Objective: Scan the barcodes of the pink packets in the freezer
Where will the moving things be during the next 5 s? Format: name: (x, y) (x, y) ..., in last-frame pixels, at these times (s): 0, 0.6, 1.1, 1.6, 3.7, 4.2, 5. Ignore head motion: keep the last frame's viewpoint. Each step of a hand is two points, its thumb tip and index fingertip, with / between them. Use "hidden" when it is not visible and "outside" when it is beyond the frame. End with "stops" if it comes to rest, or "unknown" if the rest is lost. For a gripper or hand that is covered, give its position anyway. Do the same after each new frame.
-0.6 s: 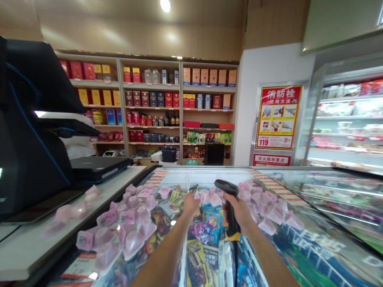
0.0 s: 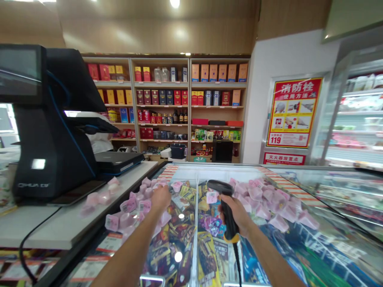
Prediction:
black and yellow barcode scanner: (226, 207) (221, 212) (224, 210) (230, 209) (228, 207) (237, 200) (162, 201)
small pink packet: hidden (184, 186) (185, 187) (209, 190) hidden hidden hidden
left hand: (169, 192)/(169, 188) (181, 181)/(180, 181) (183, 183)/(184, 183) (208, 187)/(206, 184) unknown
right hand: (222, 196)/(219, 202) (216, 201)/(215, 211) (220, 198)/(218, 205) (226, 195)/(224, 202) (225, 194)/(223, 202) (234, 187)/(231, 193) (164, 190)/(161, 190)

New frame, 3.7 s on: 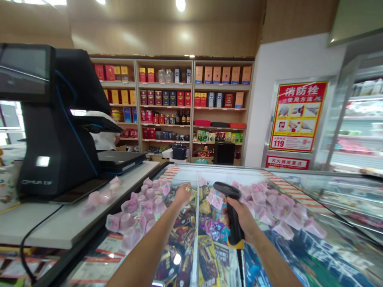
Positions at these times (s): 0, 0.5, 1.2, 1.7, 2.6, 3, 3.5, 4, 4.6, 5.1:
black and yellow barcode scanner: (232, 211) (241, 204) (164, 202) (107, 230) (153, 226) (107, 224) (82, 252) (133, 239) (141, 230) (92, 239)
small pink packet: hidden hidden hidden (184, 200) (215, 188) (227, 187) hidden hidden hidden hidden
small pink packet: hidden hidden hidden hidden hidden hidden (153, 223) (201, 189) (224, 183) hidden
right hand: (228, 198)/(226, 206) (238, 191)/(234, 196) (166, 191)/(163, 191) (185, 197)/(185, 196) (216, 182)/(218, 184) (230, 185)/(230, 183) (150, 231)/(155, 217) (204, 185)/(204, 186) (226, 180)/(226, 177) (231, 184)/(231, 176)

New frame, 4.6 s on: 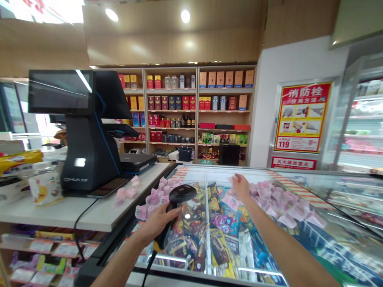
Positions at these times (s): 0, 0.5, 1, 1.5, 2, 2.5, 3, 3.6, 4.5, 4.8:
black and yellow barcode scanner: (172, 212) (136, 218) (131, 227) (163, 222) (167, 212) (134, 220) (132, 226) (169, 215) (133, 223) (121, 230)
small pink packet: hidden hidden (175, 197) (205, 186) (213, 183) hidden hidden hidden hidden hidden
small pink packet: hidden hidden hidden hidden hidden hidden (171, 208) (211, 185) hidden hidden
left hand: (183, 208)/(179, 220) (147, 212)/(144, 222) (144, 218)/(140, 228) (173, 219)/(170, 227) (175, 207)/(173, 218) (147, 211)/(141, 224) (144, 217)/(142, 228) (179, 211)/(176, 221) (145, 214)/(141, 225) (134, 218)/(131, 230)
right hand: (234, 177)/(234, 175) (239, 180)/(239, 174) (177, 201)/(175, 193) (209, 183)/(207, 183) (217, 181)/(214, 178) (215, 190)/(213, 187) (175, 215)/(174, 207) (212, 189)/(212, 181) (219, 189)/(220, 179) (176, 200)/(177, 197)

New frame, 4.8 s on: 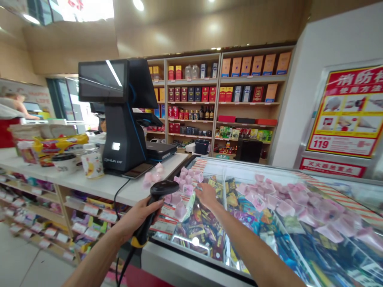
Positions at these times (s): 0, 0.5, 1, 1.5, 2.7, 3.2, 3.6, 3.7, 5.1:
black and yellow barcode scanner: (153, 209) (174, 205) (198, 200) (175, 200) (190, 206) (191, 203) (155, 203) (152, 203) (190, 206)
small pink packet: hidden (218, 180) (233, 177) (248, 179) hidden hidden hidden hidden hidden
small pink packet: hidden hidden hidden hidden (229, 178) (239, 176) (238, 177) hidden hidden
left hand: (164, 200)/(161, 210) (184, 200)/(180, 209) (208, 197)/(204, 206) (185, 195)/(180, 204) (201, 205)/(194, 214) (202, 200)/(197, 208) (167, 196)/(162, 207) (163, 196)/(158, 208) (200, 203)/(195, 213)
right hand: (197, 189)/(197, 187) (222, 179)/(222, 180) (238, 177)/(237, 178) (250, 179)/(252, 179) (234, 174)/(232, 177) (243, 172)/(241, 171) (239, 178)/(237, 172) (228, 178)/(227, 173) (240, 171)/(238, 170)

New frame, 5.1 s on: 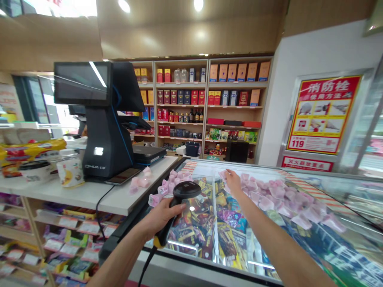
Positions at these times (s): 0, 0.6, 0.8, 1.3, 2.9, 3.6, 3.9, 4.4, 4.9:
black and yellow barcode scanner: (176, 208) (144, 213) (127, 215) (106, 227) (217, 197) (229, 202) (224, 198) (230, 201) (263, 189)
small pink packet: hidden hidden hidden hidden (164, 190) (167, 188) (189, 178) (199, 179) (218, 185)
left hand: (186, 205)/(181, 215) (156, 204)/(150, 217) (140, 205)/(135, 218) (121, 217)/(115, 231) (219, 199)/(219, 192) (161, 189)/(161, 191) (182, 178)/(184, 178) (195, 178)/(195, 178) (214, 184)/(213, 184)
right hand: (226, 171)/(225, 170) (235, 180)/(235, 174) (203, 182)/(202, 176) (168, 197)/(165, 198) (219, 189)/(212, 192) (230, 189)/(224, 197) (222, 188)/(219, 196) (226, 189)/(224, 199) (260, 180)/(260, 184)

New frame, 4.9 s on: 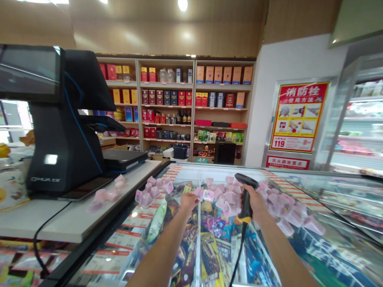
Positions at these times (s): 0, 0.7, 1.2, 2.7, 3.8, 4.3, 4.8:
black and yellow barcode scanner: (246, 196) (221, 209) (219, 214) (225, 207) (234, 202) (226, 208) (217, 215)
small pink packet: hidden (172, 185) (185, 188) (212, 196) (212, 196) (212, 196) hidden
left hand: (196, 191)/(196, 191) (170, 184)/(167, 183) (179, 185)/(177, 184) unknown
right hand: (243, 186)/(242, 190) (219, 196)/(215, 205) (214, 200)/(213, 211) (221, 195)/(218, 203) (231, 190)/(229, 195) (222, 195)/(221, 203) (212, 204)/(210, 215)

